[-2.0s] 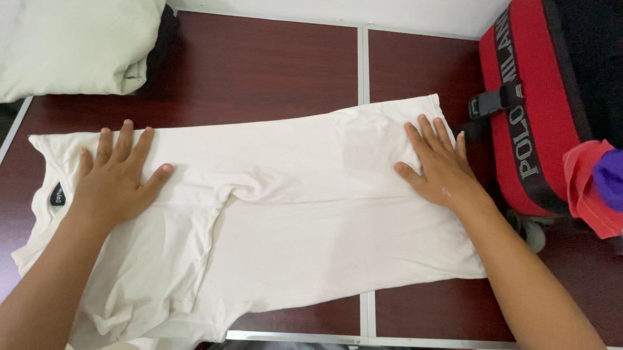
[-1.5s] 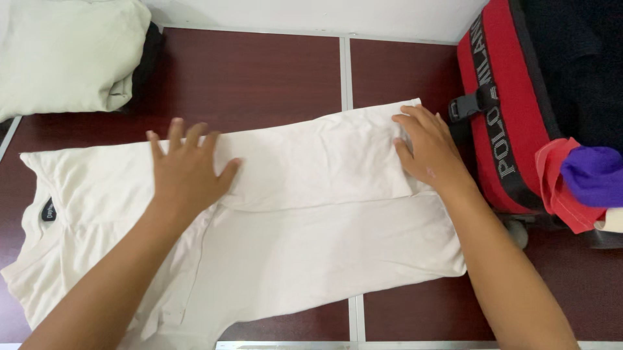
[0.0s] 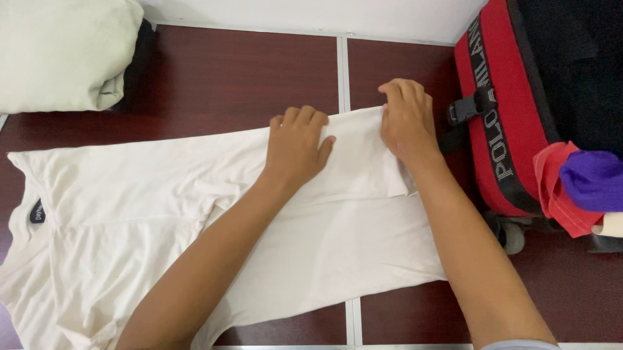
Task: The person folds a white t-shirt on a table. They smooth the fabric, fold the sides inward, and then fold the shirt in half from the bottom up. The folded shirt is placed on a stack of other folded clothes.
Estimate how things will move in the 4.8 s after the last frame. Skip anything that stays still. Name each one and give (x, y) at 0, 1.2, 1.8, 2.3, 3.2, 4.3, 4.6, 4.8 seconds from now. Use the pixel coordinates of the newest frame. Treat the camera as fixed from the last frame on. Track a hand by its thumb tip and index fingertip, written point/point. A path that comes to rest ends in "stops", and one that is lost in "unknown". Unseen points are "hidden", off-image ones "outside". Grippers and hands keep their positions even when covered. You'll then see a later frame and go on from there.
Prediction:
white t-shirt: (238, 226) (255, 217) (246, 225) (240, 223) (244, 223) (246, 225) (250, 224) (252, 227)
left hand: (331, 138)/(325, 123) (370, 194)/(374, 186) (351, 186)/(328, 128) (345, 195)/(310, 120) (347, 191)/(316, 127) (344, 121)/(343, 112) (358, 110)/(355, 112) (358, 109)/(353, 111)
right hand: (384, 107)/(381, 89) (459, 187)/(443, 184) (370, 182)/(360, 160) (346, 154)/(348, 117) (331, 147)/(338, 111) (420, 108)/(407, 99) (418, 107)/(415, 95) (416, 105)/(416, 95)

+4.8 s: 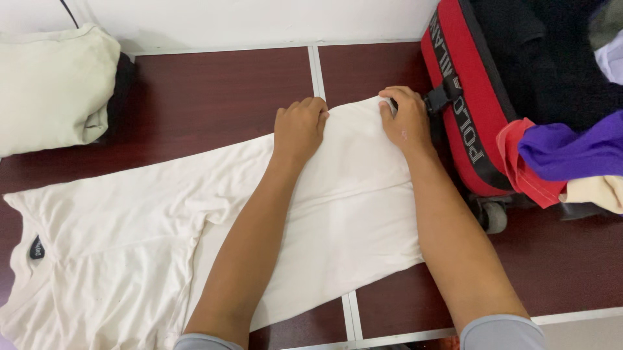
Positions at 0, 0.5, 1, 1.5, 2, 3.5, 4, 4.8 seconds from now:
white t-shirt: (236, 235) (237, 234) (236, 233) (234, 234) (235, 235) (216, 235) stops
left hand: (326, 112)/(322, 115) (305, 111)/(304, 113) (310, 118)/(308, 119) (299, 120)/(289, 122) (273, 131)/(263, 139) (264, 131)/(269, 133) (273, 138)/(272, 135) (271, 123)/(270, 122)
right hand: (382, 103)/(381, 94) (377, 109)/(378, 95) (376, 111)/(378, 95) (374, 112)/(375, 92) (374, 112)/(375, 92) (307, 123)/(311, 127) (302, 122)/(302, 121) (303, 121)/(304, 119)

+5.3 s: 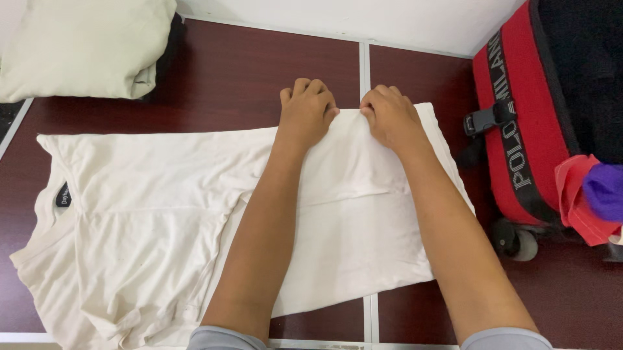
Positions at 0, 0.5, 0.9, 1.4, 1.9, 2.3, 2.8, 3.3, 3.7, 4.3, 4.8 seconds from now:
white t-shirt: (251, 218) (251, 218) (254, 219) (263, 213) (270, 218) (269, 217) (264, 216) (259, 216) (260, 215) (263, 220) (266, 216)
left hand: (336, 112)/(331, 110) (333, 115)/(327, 109) (334, 117)/(329, 109) (438, 151)/(424, 112) (389, 165)/(370, 125) (325, 171)/(309, 131) (302, 170)/(283, 128) (301, 168)/(282, 128) (271, 155)/(248, 120) (247, 147)/(219, 116) (301, 125)/(296, 114)
right hand: (363, 110)/(365, 111) (353, 149)/(361, 112) (405, 135)/(417, 106) (403, 142)/(419, 104) (403, 138)/(419, 106) (405, 137)/(421, 107) (336, 173)/(341, 134) (391, 156)/(397, 124) (404, 150)/(413, 118) (408, 149)/(416, 121) (357, 115)/(355, 110)

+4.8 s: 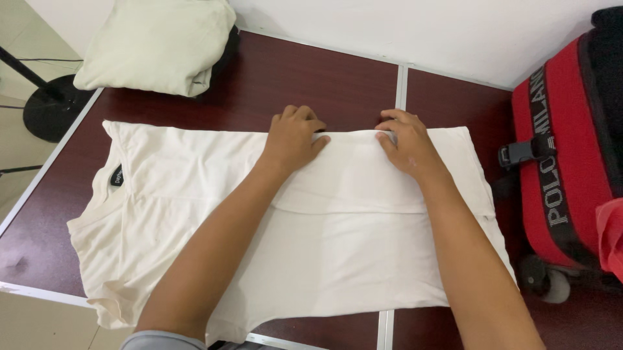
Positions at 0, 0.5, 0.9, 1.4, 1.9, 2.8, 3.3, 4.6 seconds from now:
left hand: (326, 138)/(322, 128) (336, 126)/(327, 131) (334, 132)/(323, 133) (333, 135)/(322, 136) (357, 136)/(350, 133) (404, 140)/(399, 138) (401, 137)/(396, 139) (391, 126)/(387, 122)
right hand: (380, 133)/(379, 128) (372, 127)/(372, 128) (376, 129)/(380, 107) (363, 162)/(368, 130) (445, 137)/(433, 127) (445, 128)/(445, 126) (447, 127)/(447, 125) (445, 126)/(448, 115)

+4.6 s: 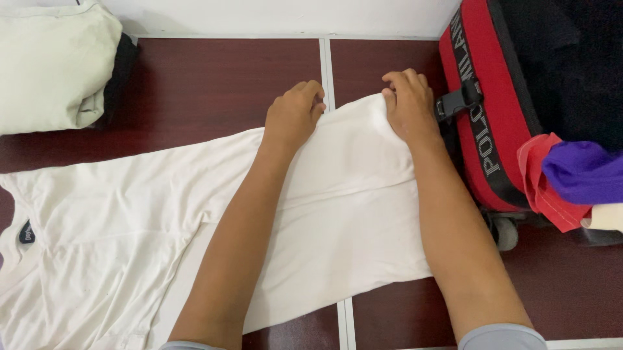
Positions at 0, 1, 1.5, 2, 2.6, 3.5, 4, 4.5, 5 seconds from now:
white t-shirt: (232, 226) (232, 224) (233, 224) (233, 224) (233, 224) (227, 224) (218, 227) (220, 230) (221, 232)
left hand: (324, 104)/(318, 101) (316, 102)/(309, 102) (322, 116)/(305, 117) (312, 120)/(308, 120) (308, 105)/(300, 109) (304, 169)/(297, 130) (194, 183)/(180, 144) (194, 152)/(181, 142) (255, 132)/(250, 131)
right hand: (384, 92)/(385, 79) (390, 92)/(392, 89) (391, 93)/(393, 90) (391, 94)/(392, 91) (394, 94)/(396, 82) (349, 128)/(355, 98) (347, 127)/(352, 97) (335, 122)/(338, 98) (282, 118)/(284, 118)

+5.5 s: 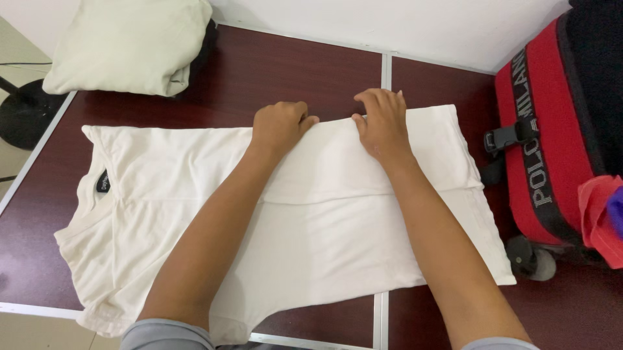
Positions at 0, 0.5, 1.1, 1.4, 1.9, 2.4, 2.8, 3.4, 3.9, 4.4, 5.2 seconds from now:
white t-shirt: (276, 214) (277, 212) (277, 211) (281, 212) (285, 210) (285, 212) (282, 210) (286, 206) (286, 207) (285, 209) (292, 212)
left hand: (315, 120)/(301, 122) (317, 121)/(302, 123) (421, 155)/(406, 117) (399, 161)/(382, 123) (337, 165)/(326, 127) (331, 166)/(318, 127) (331, 164)/(318, 125) (344, 190)/(345, 165) (355, 186)/(351, 188) (353, 195)/(358, 198) (262, 166)/(260, 138)
right hand: (354, 116)/(356, 99) (357, 152)/(359, 120) (396, 146)/(396, 115) (392, 142)/(403, 114) (421, 135)/(431, 112) (364, 169)/(366, 135) (442, 151)/(447, 127) (479, 185)/(460, 166) (481, 173)/(472, 174) (482, 176)/(474, 177) (403, 175)/(403, 149)

